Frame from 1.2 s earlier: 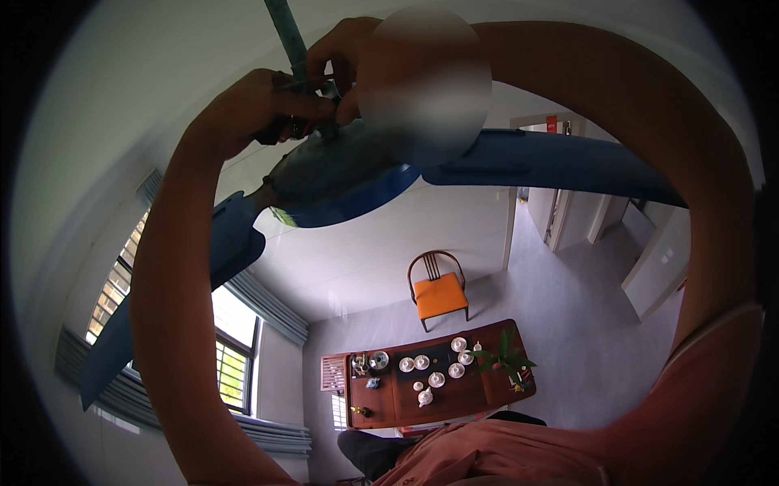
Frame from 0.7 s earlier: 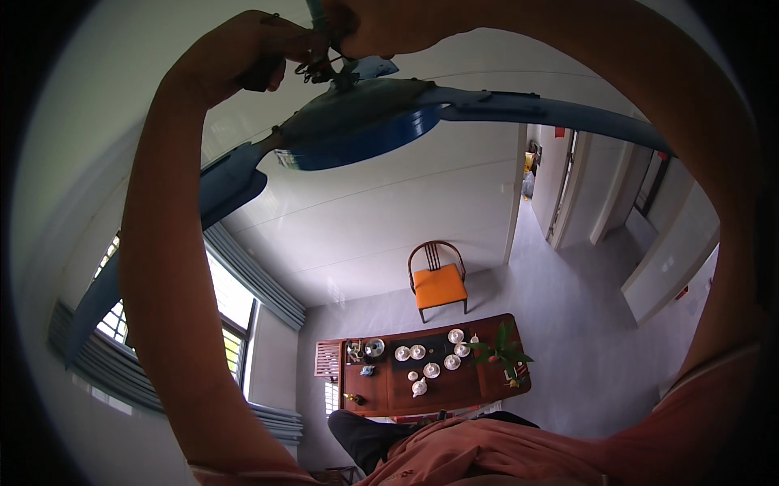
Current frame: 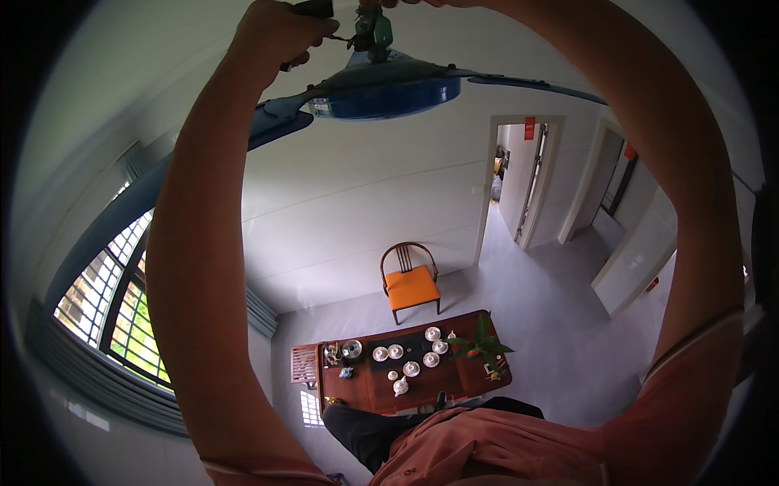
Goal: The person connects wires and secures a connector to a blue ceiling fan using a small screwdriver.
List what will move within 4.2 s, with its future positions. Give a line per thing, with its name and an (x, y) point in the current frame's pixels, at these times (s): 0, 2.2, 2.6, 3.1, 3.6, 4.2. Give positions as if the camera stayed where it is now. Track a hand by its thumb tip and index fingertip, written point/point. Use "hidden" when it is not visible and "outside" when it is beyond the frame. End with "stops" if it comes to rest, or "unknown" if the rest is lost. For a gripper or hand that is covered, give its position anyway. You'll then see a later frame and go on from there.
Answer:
black box-shaped capacitor: (313, 10) hidden hidden hidden hidden (266, 71)
right hand: outside (411, 418)/(402, 411) (407, 404)/(405, 401) (411, 408)/(409, 406) (415, 392)/(414, 390) (362, 68)/(360, 65)

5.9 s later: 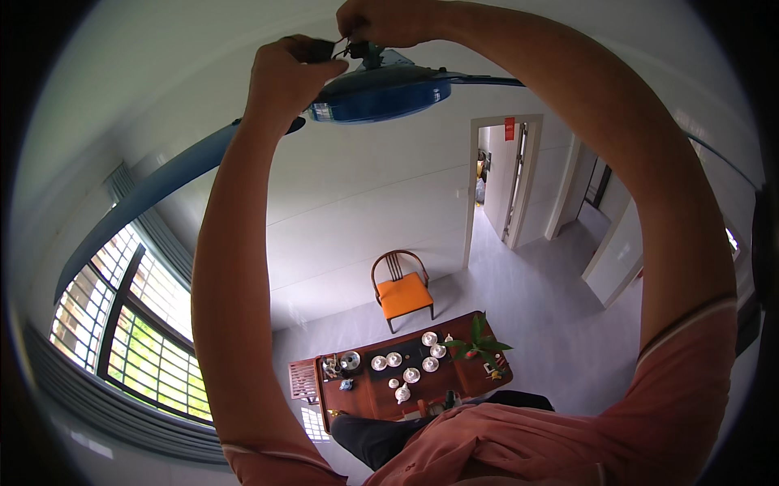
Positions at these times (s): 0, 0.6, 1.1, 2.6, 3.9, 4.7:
black box-shaped capacitor: (315, 51) (334, 56) (305, 78) (301, 89) (299, 90) (294, 89)
left hand: (332, 65)/(319, 54) (342, 83)/(340, 63) (333, 46)/(331, 53) (330, 59)/(325, 54) stops
right hand: (352, 33)/(351, 32) (343, 41)/(359, 46) (364, 57)/(367, 55) (329, 54)/(336, 53) (323, 48)/(331, 50) (328, 44)/(321, 47)

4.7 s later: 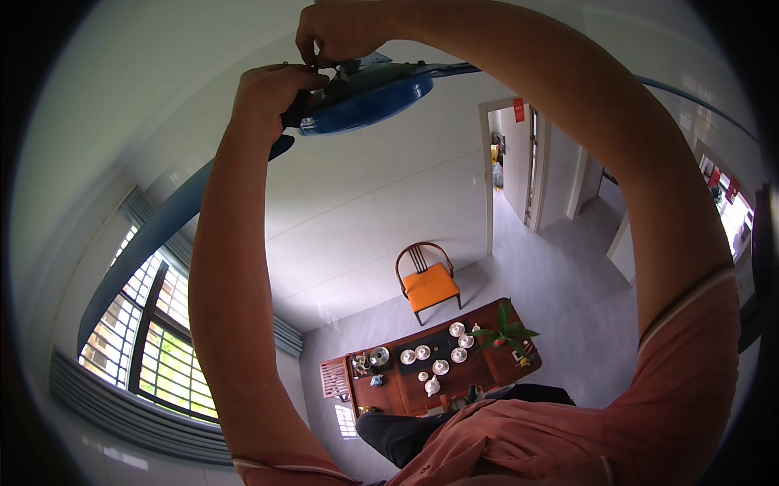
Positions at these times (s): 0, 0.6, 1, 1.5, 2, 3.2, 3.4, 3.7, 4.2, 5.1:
left hand: (323, 80)/(315, 76) (320, 81)/(314, 85) (320, 78)/(316, 83) (308, 71)/(309, 78) (311, 64)/(306, 79) (308, 81)/(313, 72) (306, 80)/(312, 72) (307, 77)/(310, 70) (315, 71)/(320, 63) (321, 63)/(322, 69)
right hand: (321, 62)/(315, 65) (318, 62)/(317, 64) (328, 60)/(322, 62) (324, 62)/(317, 62) (319, 57)/(320, 62) (325, 61)/(339, 61) (316, 67)/(335, 65) (308, 60)/(321, 62) (329, 59)/(344, 61) (343, 49)/(347, 55)

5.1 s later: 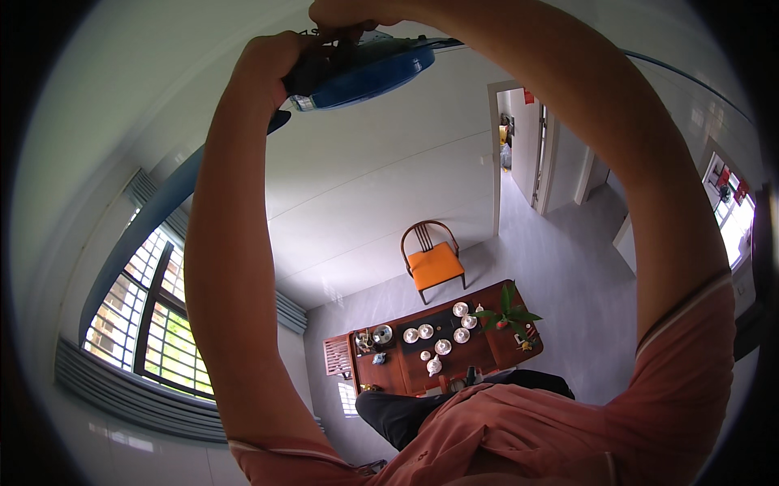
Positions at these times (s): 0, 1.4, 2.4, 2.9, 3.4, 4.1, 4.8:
black box-shaped capacitor: (301, 75) (311, 69) (245, 121) (182, 191) (387, 419) (417, 448) (416, 392)
right hand: (341, 23)/(345, 29) (327, 11)/(320, 24) unknown

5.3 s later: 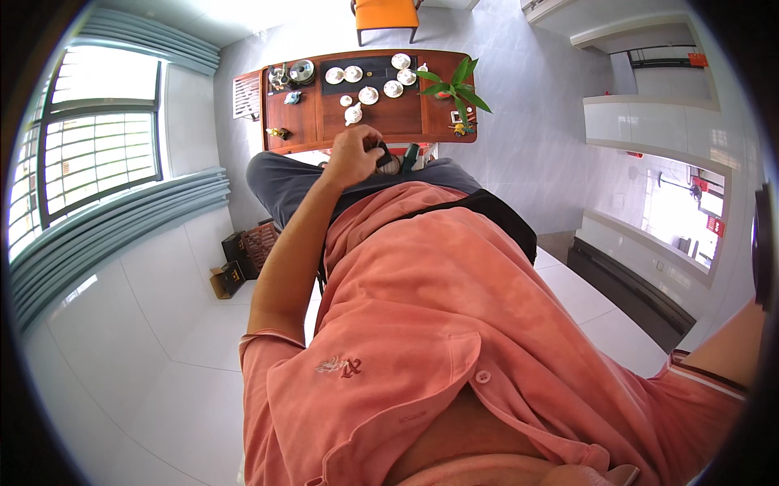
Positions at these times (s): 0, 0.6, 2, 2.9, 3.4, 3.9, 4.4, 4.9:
black box-shaped capacitor: (381, 154) (389, 168) (404, 183) hidden hidden hidden hidden hidden
left hand: (381, 151)/(379, 140) (385, 168)/(391, 153) outside (383, 183)/(387, 174) (381, 179)/(391, 155) unknown

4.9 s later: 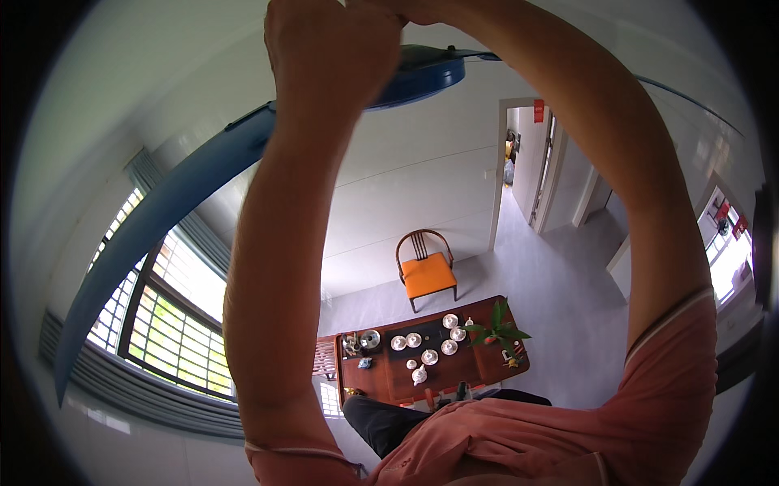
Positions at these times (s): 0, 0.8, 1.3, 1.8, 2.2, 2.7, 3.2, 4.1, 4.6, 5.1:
blue ceiling fan: (408, 77) (403, 85) (394, 90) stops
small black wired connector: (365, 53) (362, 60) (351, 66) (345, 72) (346, 72) (348, 67) (350, 61) (352, 64) (362, 62) (367, 61)
left hand: (358, 4)/(359, 6) (330, 31)/(336, 35) (326, 35)/(335, 38) (335, 43)/(335, 50) (334, 44)/(331, 51) (321, 37)/(333, 34) (323, 36)/(329, 40) (334, 30)/(334, 36) (318, 33)/(322, 30) (328, 34)/(341, 35)
right hand: (362, 10)/(364, 21) (350, 21)/(345, 35) (344, 24)/(341, 37) (347, 35)/(350, 41) (342, 36)/(347, 36) (339, 35)/(360, 26) (329, 31)/(367, 27) (343, 18)/(346, 27) (358, 23)/(357, 15) (346, 16)/(355, 15)

